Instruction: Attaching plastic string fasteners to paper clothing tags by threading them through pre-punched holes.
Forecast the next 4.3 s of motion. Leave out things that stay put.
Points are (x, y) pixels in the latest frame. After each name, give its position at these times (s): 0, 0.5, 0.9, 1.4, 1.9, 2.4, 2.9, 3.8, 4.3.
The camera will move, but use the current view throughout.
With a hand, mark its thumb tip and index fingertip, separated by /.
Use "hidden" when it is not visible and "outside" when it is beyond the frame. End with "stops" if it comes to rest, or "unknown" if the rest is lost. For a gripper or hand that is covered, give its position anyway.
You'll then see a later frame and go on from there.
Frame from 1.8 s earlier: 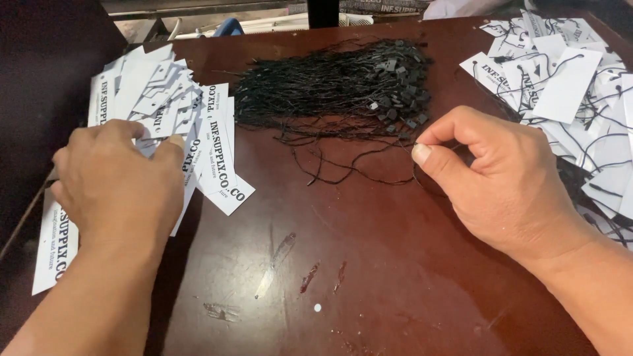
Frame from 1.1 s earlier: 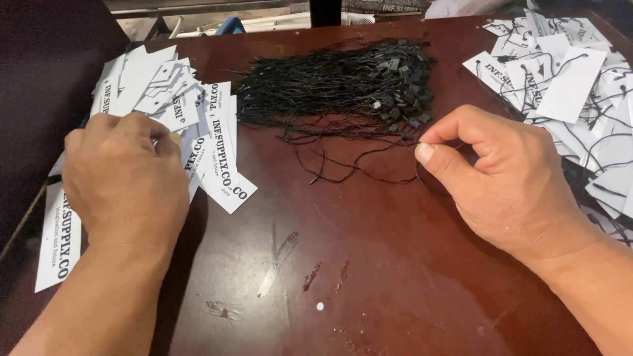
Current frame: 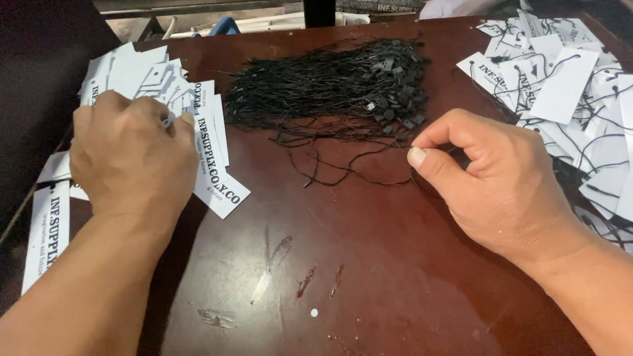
white paper clothing tag: hidden hidden (203, 128) (206, 111) (222, 110) (223, 123) (232, 135) (233, 129) (296, 128)
left hand: (179, 120)/(163, 120) (171, 107)/(157, 118) (206, 125)/(202, 121) (218, 121)/(200, 106) (200, 134)/(226, 121) (229, 125)/(215, 131) (239, 132)/(228, 131) (221, 127)/(230, 128) (289, 127)/(300, 121)

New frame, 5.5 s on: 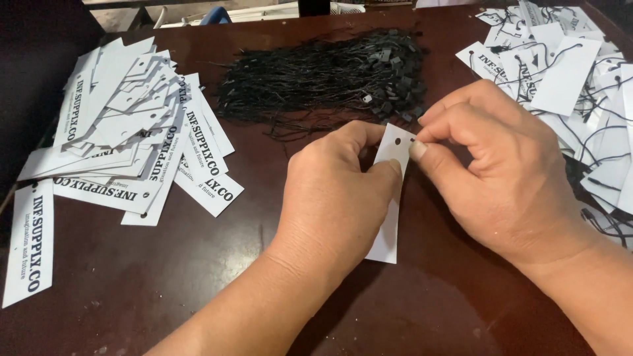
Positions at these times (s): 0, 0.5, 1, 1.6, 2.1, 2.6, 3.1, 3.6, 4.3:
white paper clothing tag: (390, 195) (393, 204) (395, 211) (393, 217) (392, 215) (387, 198) (388, 205) (391, 209) (439, 212)
black string fastener: (413, 141) (409, 146) hidden hidden hidden (414, 139) (405, 152) (406, 154) hidden
left hand: (388, 164)/(405, 152) (403, 167)/(415, 151) (403, 173)/(414, 153) (403, 172)/(415, 151) (399, 172)/(415, 149) (384, 169)/(407, 148) (393, 166)/(410, 150) (411, 165)/(418, 152) (397, 160)/(393, 174)
right hand: (424, 142)/(427, 148) (416, 144)/(419, 148) (412, 146)/(420, 153) (410, 147)/(420, 153) (409, 152)/(423, 160) (424, 135)/(423, 147) (416, 144)/(427, 159) (412, 146)/(421, 153) (416, 149)/(413, 161)

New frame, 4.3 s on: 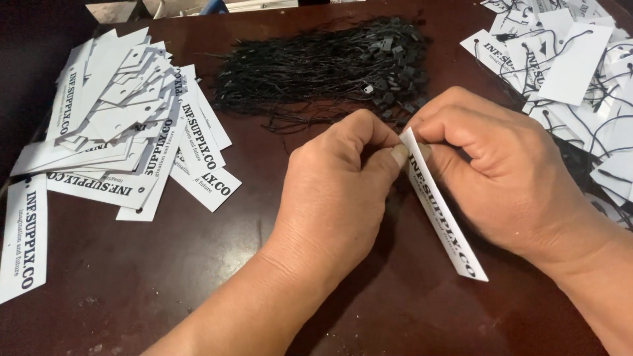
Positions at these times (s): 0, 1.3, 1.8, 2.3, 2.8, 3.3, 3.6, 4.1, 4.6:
white paper clothing tag: (442, 206) (486, 127) (495, 122) (528, 101) (557, 94) outside (624, 91) (626, 101) hidden
black string fastener: hidden (474, 84) (487, 82) (526, 64) (523, 72) (631, 41) (604, 67) (590, 85) hidden
left hand: (398, 152)/(394, 166) (376, 151)/(372, 171) (399, 160)/(392, 179) (446, 141)/(434, 161) (446, 151)/(433, 171) (477, 199)/(459, 205) (472, 194)/(462, 208) (472, 185)/(460, 188) (355, 137)/(364, 135)
right hand: (418, 141)/(415, 152) (499, 97)/(520, 71) (505, 93)/(505, 76) (529, 117)/(521, 96) (562, 119)/(567, 87) outside (606, 120)/(626, 79) (610, 118)/(632, 73) (532, 113)/(511, 100)

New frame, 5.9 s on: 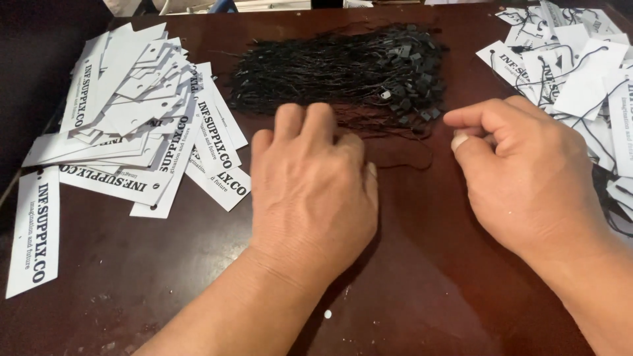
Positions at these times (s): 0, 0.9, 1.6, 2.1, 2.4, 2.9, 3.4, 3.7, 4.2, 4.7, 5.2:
black string fastener: hidden hidden hidden hidden hidden hidden hidden (411, 134) (436, 132) (428, 125) (517, 138)
left hand: (373, 165)/(347, 173) (385, 172)/(365, 164) (372, 170)/(349, 166) (407, 190)/(377, 144) (404, 185)/(372, 140) (401, 185)/(371, 133) (377, 167)/(358, 125) (374, 165)/(358, 128) (363, 150)/(358, 118) (418, 135)/(424, 83) (328, 102)/(340, 105)
right hand: (469, 137)/(448, 126) (448, 146)/(425, 127) (444, 148)/(432, 138) (473, 138)/(457, 132) (466, 141)/(450, 133) (457, 144)/(441, 134) (433, 149)/(417, 135) (426, 122)/(422, 139) (467, 96)/(465, 111) (433, 132)/(438, 120) (557, 97)/(559, 79)

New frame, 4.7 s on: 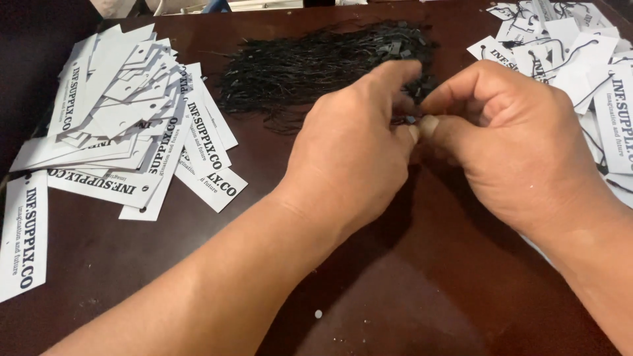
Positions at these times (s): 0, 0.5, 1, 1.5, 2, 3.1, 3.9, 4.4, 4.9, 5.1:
black string fastener: (415, 121) (506, 132) (473, 157) (425, 163) (408, 160) (437, 190) (436, 195) stops
white paper clothing tag: hidden hidden hidden hidden hidden hidden hidden (100, 94) (76, 96) (74, 85)
left hand: (405, 132)/(411, 78) (314, 100)/(327, 102) (321, 105)/(331, 100) (402, 157)/(410, 125) (396, 143)/(399, 124) (132, 120)/(89, 125) (131, 118)/(107, 133) (96, 121)/(83, 108) (50, 139)/(57, 91) (57, 124)/(66, 85)
right hand: (422, 128)/(426, 116) (544, 90)/(546, 72) (493, 144)/(466, 133) (417, 159)/(420, 146) (407, 156)/(413, 157) (449, 124)/(446, 141) (447, 123)/(447, 137) (449, 124)/(447, 139) stops

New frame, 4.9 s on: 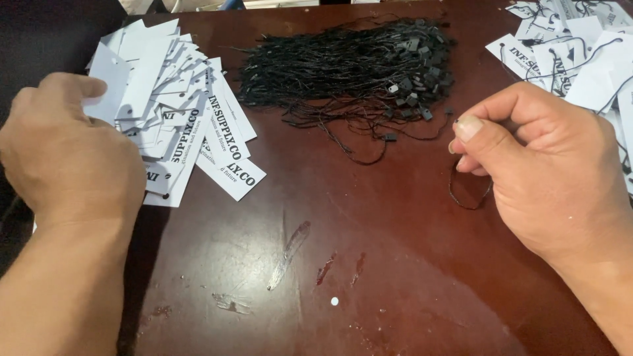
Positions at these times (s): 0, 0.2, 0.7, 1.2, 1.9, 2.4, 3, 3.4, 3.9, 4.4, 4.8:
black string fastener: (453, 192) (453, 192) (452, 191) (452, 191) (454, 184) (461, 190) (462, 116) (452, 127) (447, 128) (452, 129) (446, 131)
white paper clothing tag: (105, 87) (104, 76) (206, 92) (290, 87) (427, 129) (446, 154) (436, 159) (435, 158) stops
left hand: (80, 127)/(88, 81) (87, 113)/(97, 76) (191, 101)/(186, 83) (256, 127)/(275, 72) (392, 158)/(395, 157) (419, 176)/(447, 149) (429, 154)/(449, 144) (431, 154)/(447, 146) (431, 156)/(445, 147) (433, 153)/(449, 145) (439, 163)/(454, 141)
right hand: (467, 120)/(462, 135) (464, 121)/(461, 137) (464, 122)/(461, 139) (462, 120)/(460, 138) (485, 104)/(482, 113) (486, 104)/(484, 116) (474, 122)/(474, 129) (468, 127)/(469, 132) (458, 130)/(459, 140) (465, 128)/(466, 135) (455, 128)/(458, 135)

